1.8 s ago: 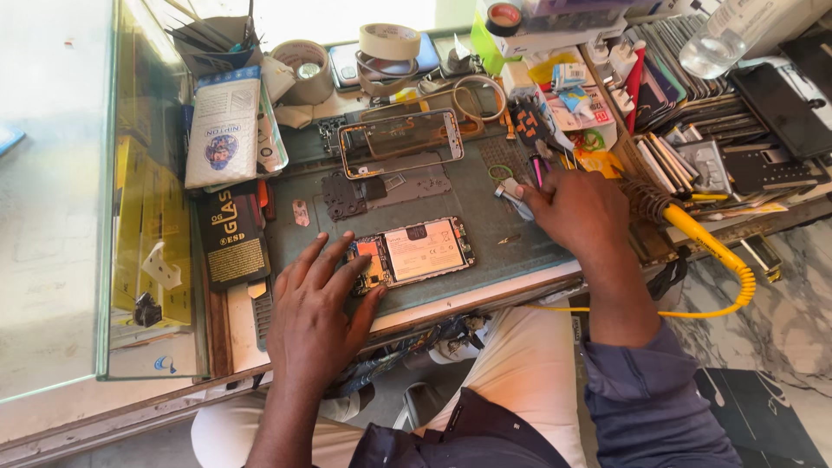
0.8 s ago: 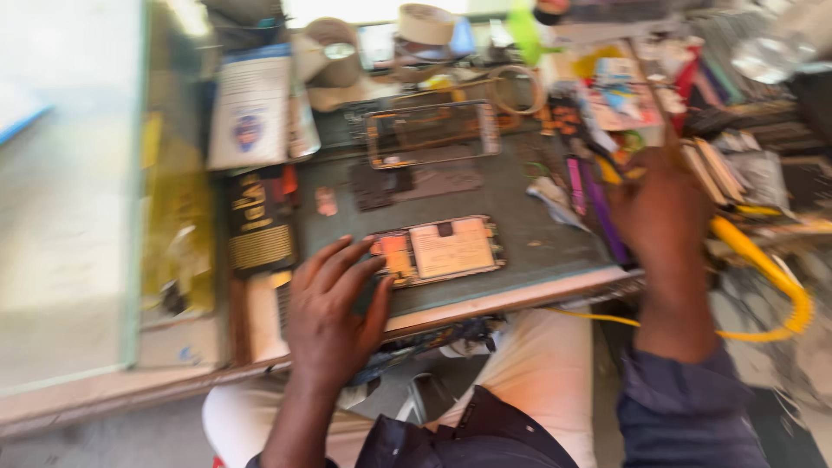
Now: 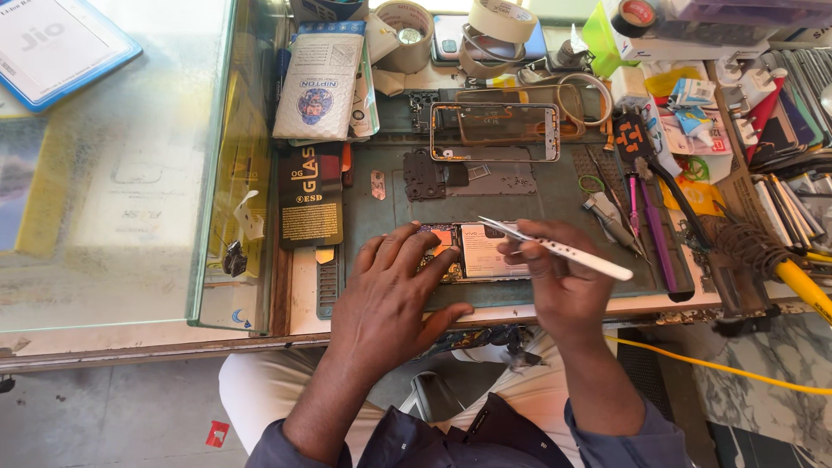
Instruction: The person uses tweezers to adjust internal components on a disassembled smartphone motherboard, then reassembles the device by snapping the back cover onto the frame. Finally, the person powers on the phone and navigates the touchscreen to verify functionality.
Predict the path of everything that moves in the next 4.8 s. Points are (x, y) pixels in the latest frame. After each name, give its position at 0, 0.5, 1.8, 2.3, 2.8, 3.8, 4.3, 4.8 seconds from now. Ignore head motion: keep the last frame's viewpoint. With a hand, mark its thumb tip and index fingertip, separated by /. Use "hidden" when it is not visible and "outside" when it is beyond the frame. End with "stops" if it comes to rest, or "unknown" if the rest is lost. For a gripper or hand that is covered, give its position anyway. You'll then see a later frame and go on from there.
silver metal tweezers: (556, 248) (539, 257) (525, 263) (524, 264) (525, 266) (532, 277) stops
right hand: (525, 246)/(527, 226) (504, 247)/(508, 233) (485, 247)/(488, 239) (484, 250)/(489, 241) (487, 250)/(490, 244) (493, 262)/(496, 256) (486, 264)/(494, 256) (486, 263)/(494, 257)

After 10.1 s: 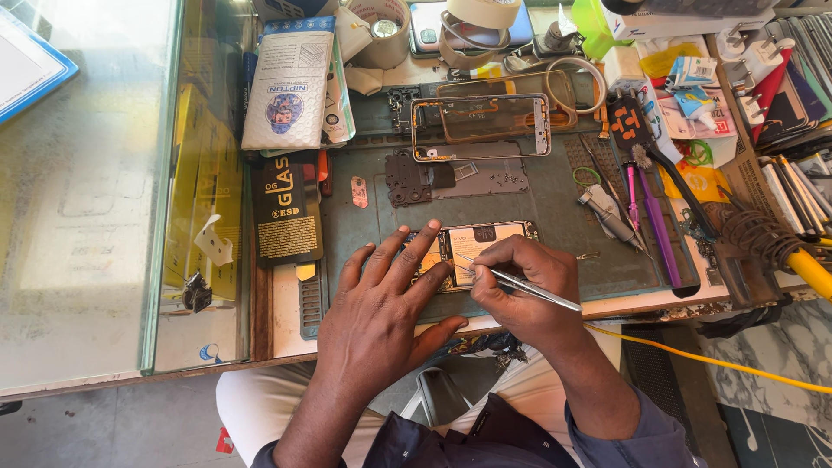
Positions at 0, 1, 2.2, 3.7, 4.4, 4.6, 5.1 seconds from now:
silver metal tweezers: (520, 283) (521, 286) (539, 262) (513, 270) stops
right hand: (474, 271)/(484, 267) (476, 273)/(486, 270) (506, 251)/(509, 231) (471, 260)/(478, 249) stops

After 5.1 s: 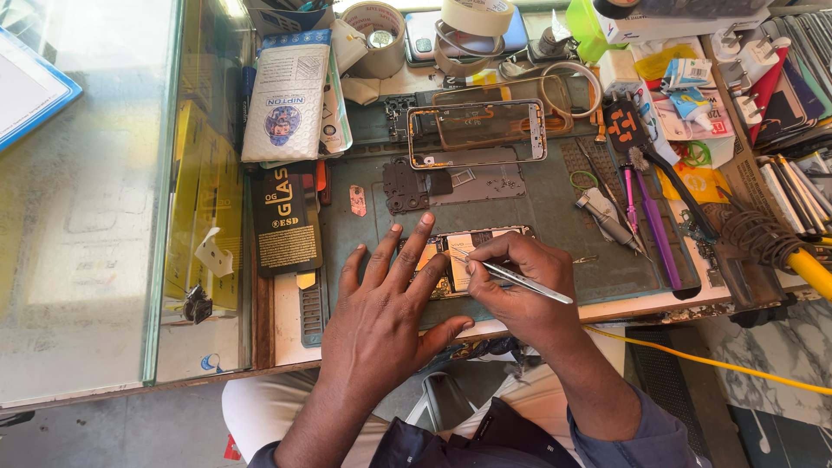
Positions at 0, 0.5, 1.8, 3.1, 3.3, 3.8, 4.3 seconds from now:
left hand: (468, 326)/(442, 256) (467, 324)/(442, 256) (447, 305)/(416, 239) (450, 311)/(422, 256) stops
right hand: (470, 266)/(478, 256) (471, 267)/(479, 257) (469, 268)/(475, 257) (459, 272)/(467, 261) (460, 271)/(467, 260) (461, 275)/(468, 264) (467, 282)/(472, 273)

